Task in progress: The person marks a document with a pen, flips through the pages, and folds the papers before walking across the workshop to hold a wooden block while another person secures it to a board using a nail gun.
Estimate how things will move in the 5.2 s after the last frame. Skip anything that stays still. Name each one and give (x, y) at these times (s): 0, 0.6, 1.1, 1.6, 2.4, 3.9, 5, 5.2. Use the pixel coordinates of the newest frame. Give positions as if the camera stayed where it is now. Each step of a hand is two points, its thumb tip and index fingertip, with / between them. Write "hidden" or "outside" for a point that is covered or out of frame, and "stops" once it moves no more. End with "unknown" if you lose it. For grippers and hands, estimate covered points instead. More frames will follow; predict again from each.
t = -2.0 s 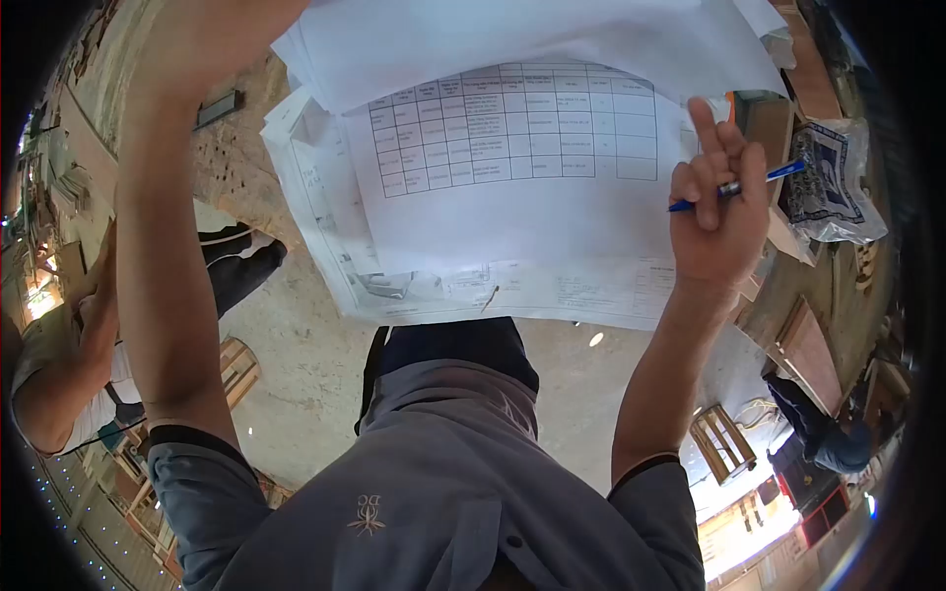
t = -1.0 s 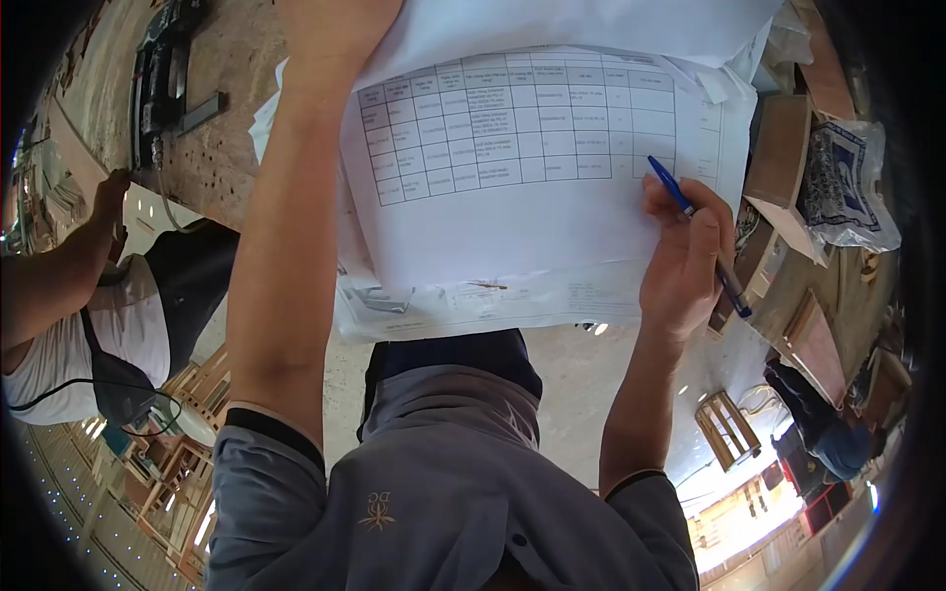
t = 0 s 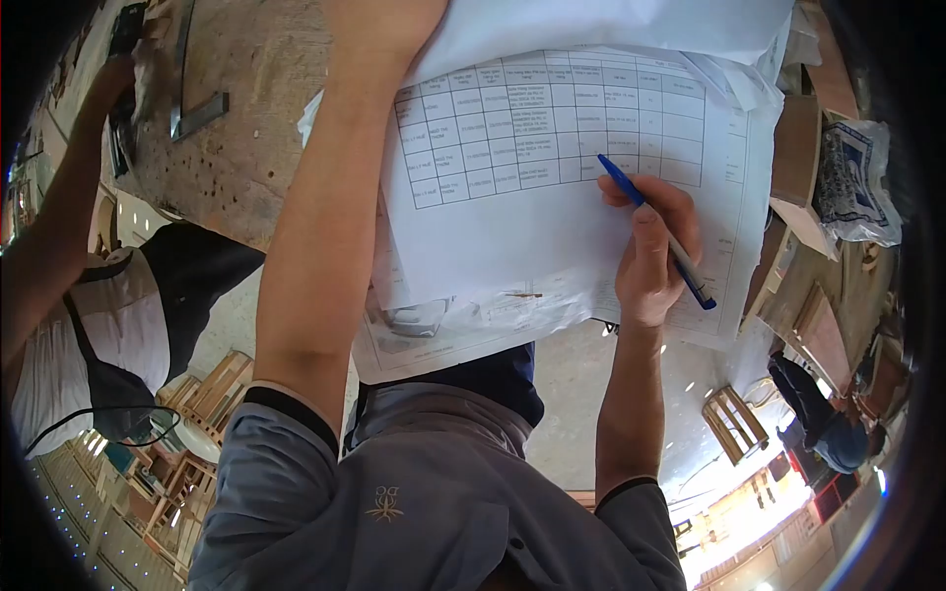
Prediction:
blue and silver ballpoint pen: (659, 230) (664, 228) (668, 235) (666, 249) (662, 249) stops
stack of white printed papers: (544, 174) (550, 172) (560, 180) stops
right hand: (643, 206)/(637, 180) (650, 205)/(643, 178) (639, 209)/(646, 190) (635, 219)/(639, 213) (624, 218)/(632, 219) (622, 215)/(625, 214) stops

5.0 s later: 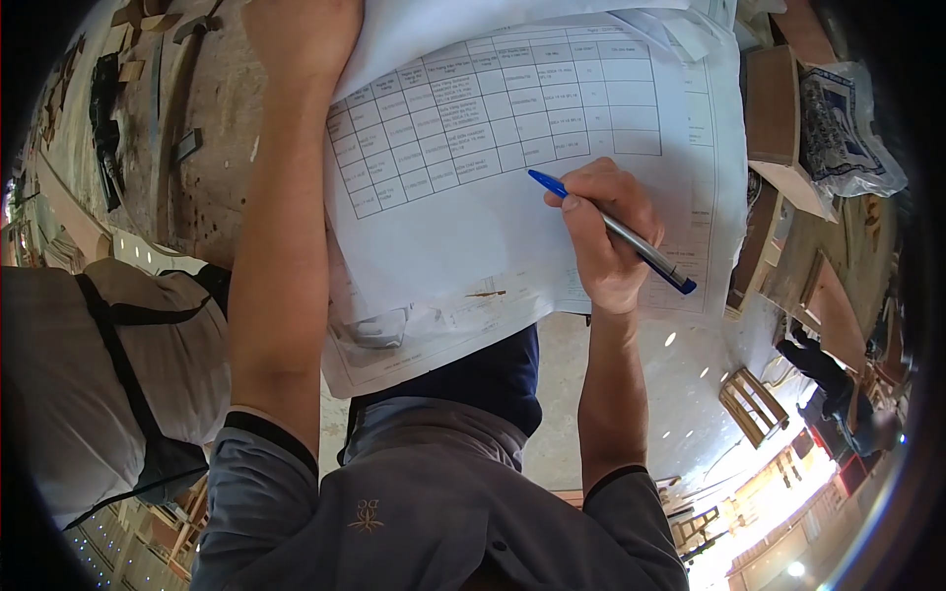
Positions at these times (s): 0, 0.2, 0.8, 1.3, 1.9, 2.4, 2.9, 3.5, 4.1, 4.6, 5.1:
blue and silver ballpoint pen: (615, 228) (614, 227) (614, 227) (616, 227) (615, 228) (615, 227) (614, 227) (613, 227) (612, 226) (613, 226) (616, 204)
right hand: (573, 197)/(572, 195) (573, 198)/(571, 195) (573, 198)/(571, 195) (574, 198)/(573, 196) (573, 199)/(572, 197) (574, 198)/(572, 196) (573, 196)/(572, 194) (573, 198)/(572, 196) (571, 197)/(571, 195) (571, 196)/(570, 194) (569, 175)/(571, 163)

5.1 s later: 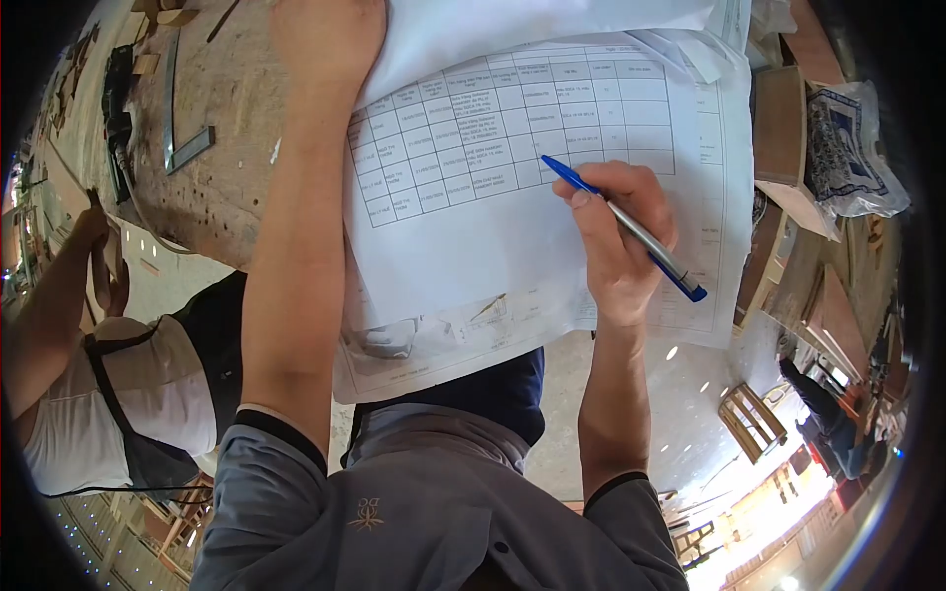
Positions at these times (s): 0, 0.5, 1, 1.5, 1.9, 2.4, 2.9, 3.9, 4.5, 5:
blue and silver ballpoint pen: (627, 223) (611, 218) (607, 216) (605, 213) (604, 212) (600, 214) (597, 212) (599, 189) (597, 192) (597, 162)
right hand: (582, 193)/(585, 182) (566, 190)/(566, 178) (561, 186)/(563, 178) (560, 185)/(561, 176) (561, 185)/(559, 176) (553, 185)/(555, 174) (552, 178)/(555, 175) (554, 155)/(554, 146) (552, 159)/(553, 152) (550, 130)/(552, 126)

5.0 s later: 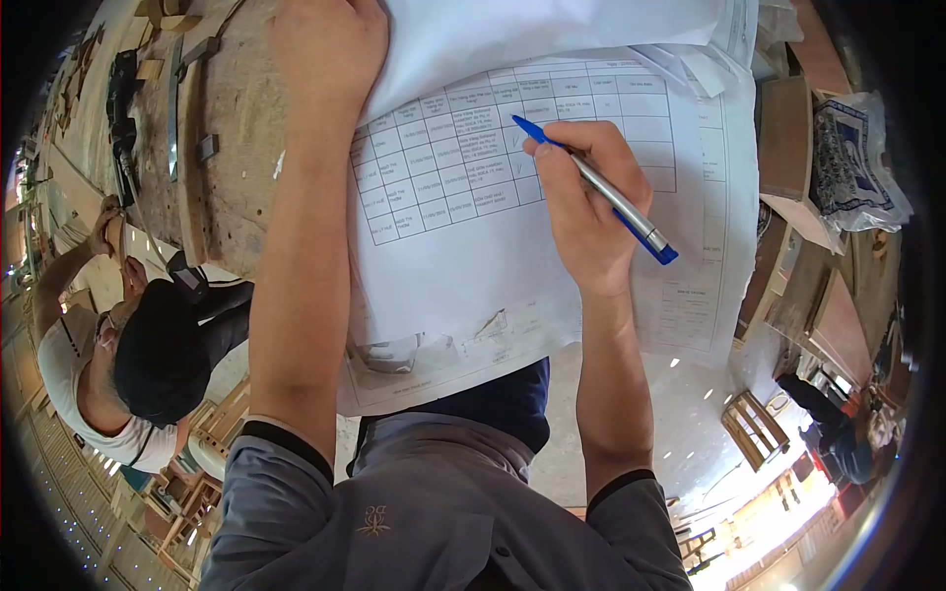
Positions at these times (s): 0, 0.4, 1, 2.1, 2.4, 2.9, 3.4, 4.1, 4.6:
blue and silver ballpoint pen: (597, 183) (587, 182) (742, 271) (674, 251) (663, 267) (650, 287) (651, 276) (696, 275) (697, 273)
right hand: (550, 149)/(552, 145) (542, 145)/(543, 140) (677, 211)/(690, 186) (636, 237)/(719, 211) (641, 239)/(717, 215) (658, 248)/(685, 240) (658, 250)/(682, 247) (673, 253)/(685, 252) (673, 252)/(685, 253)

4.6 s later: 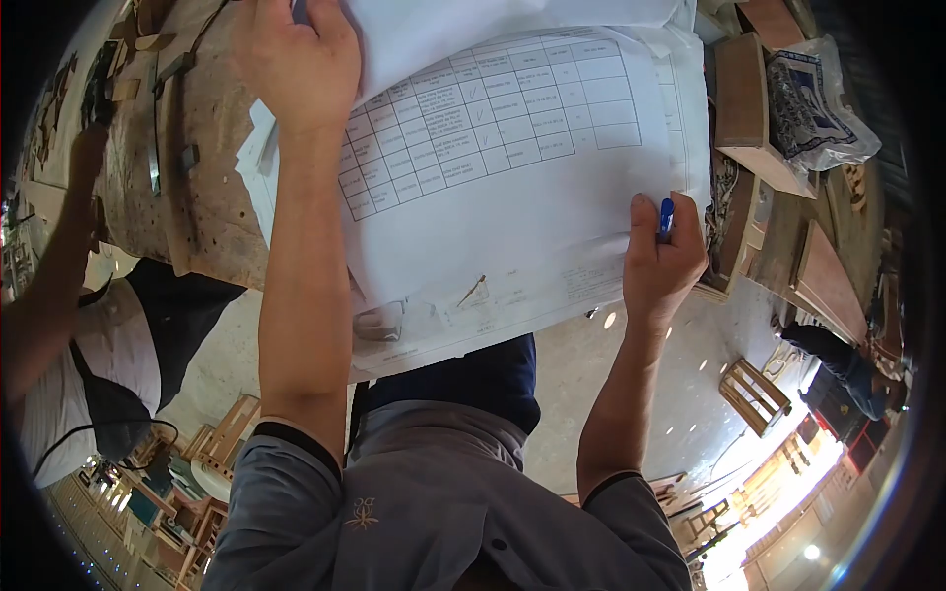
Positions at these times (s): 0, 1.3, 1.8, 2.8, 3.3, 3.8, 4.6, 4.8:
blue and silver ballpoint pen: (667, 220) (671, 218) (672, 216) (746, 166) (738, 114) (730, 90) (731, 90) (746, 118)
stack of white printed papers: (500, 170) (493, 176) (492, 176) (485, 159) (466, 166) (460, 164) (470, 164) (472, 163)
left hand: outside outside outside outside outside outside/(255, 4) outside outside
right hand: (640, 202)/(653, 202) (643, 203)/(652, 209) (645, 201)/(654, 209) (735, 111)/(745, 127) (734, 49)/(735, 60) (738, 31)/outside (739, 38)/(715, 3) (761, 55)/(717, 22)

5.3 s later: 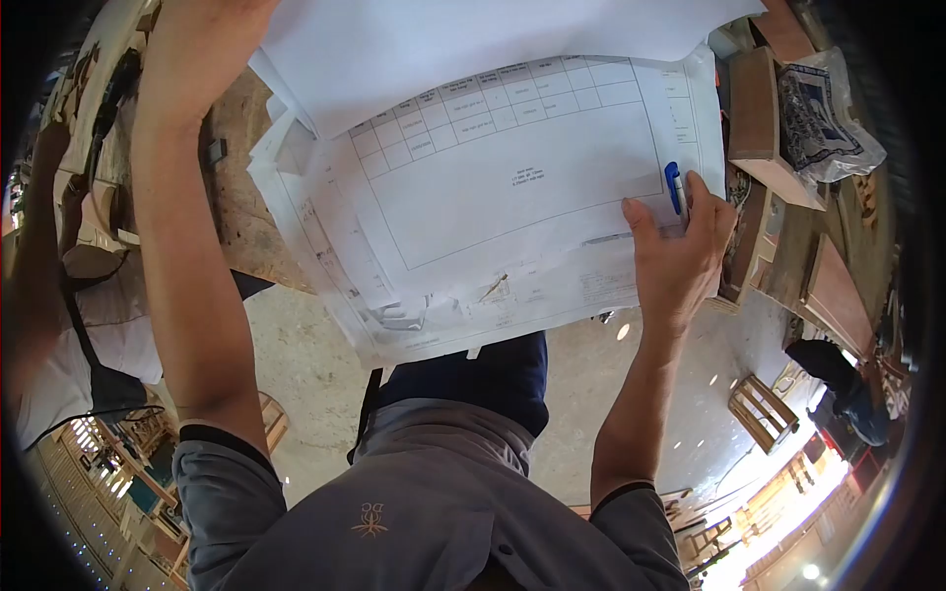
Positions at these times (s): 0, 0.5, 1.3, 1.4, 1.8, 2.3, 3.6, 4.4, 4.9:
blue and silver ballpoint pen: (677, 192) (666, 204) (723, 215) (729, 213) (727, 213) (725, 210) (586, 154) (668, 251) (653, 244)
stack of white printed papers: (500, 160) (496, 162) (499, 158) (499, 157) (495, 153) (497, 152) (487, 159) (529, 147) (533, 149)
right hand: (628, 205)/(690, 176) (629, 207)/(685, 178) (680, 198)/(671, 197) (681, 198)/(669, 199) (674, 201)/(666, 204) (669, 200)/(666, 209) (542, 130)/(541, 130) (653, 213)/(679, 192) (645, 210)/(669, 188)

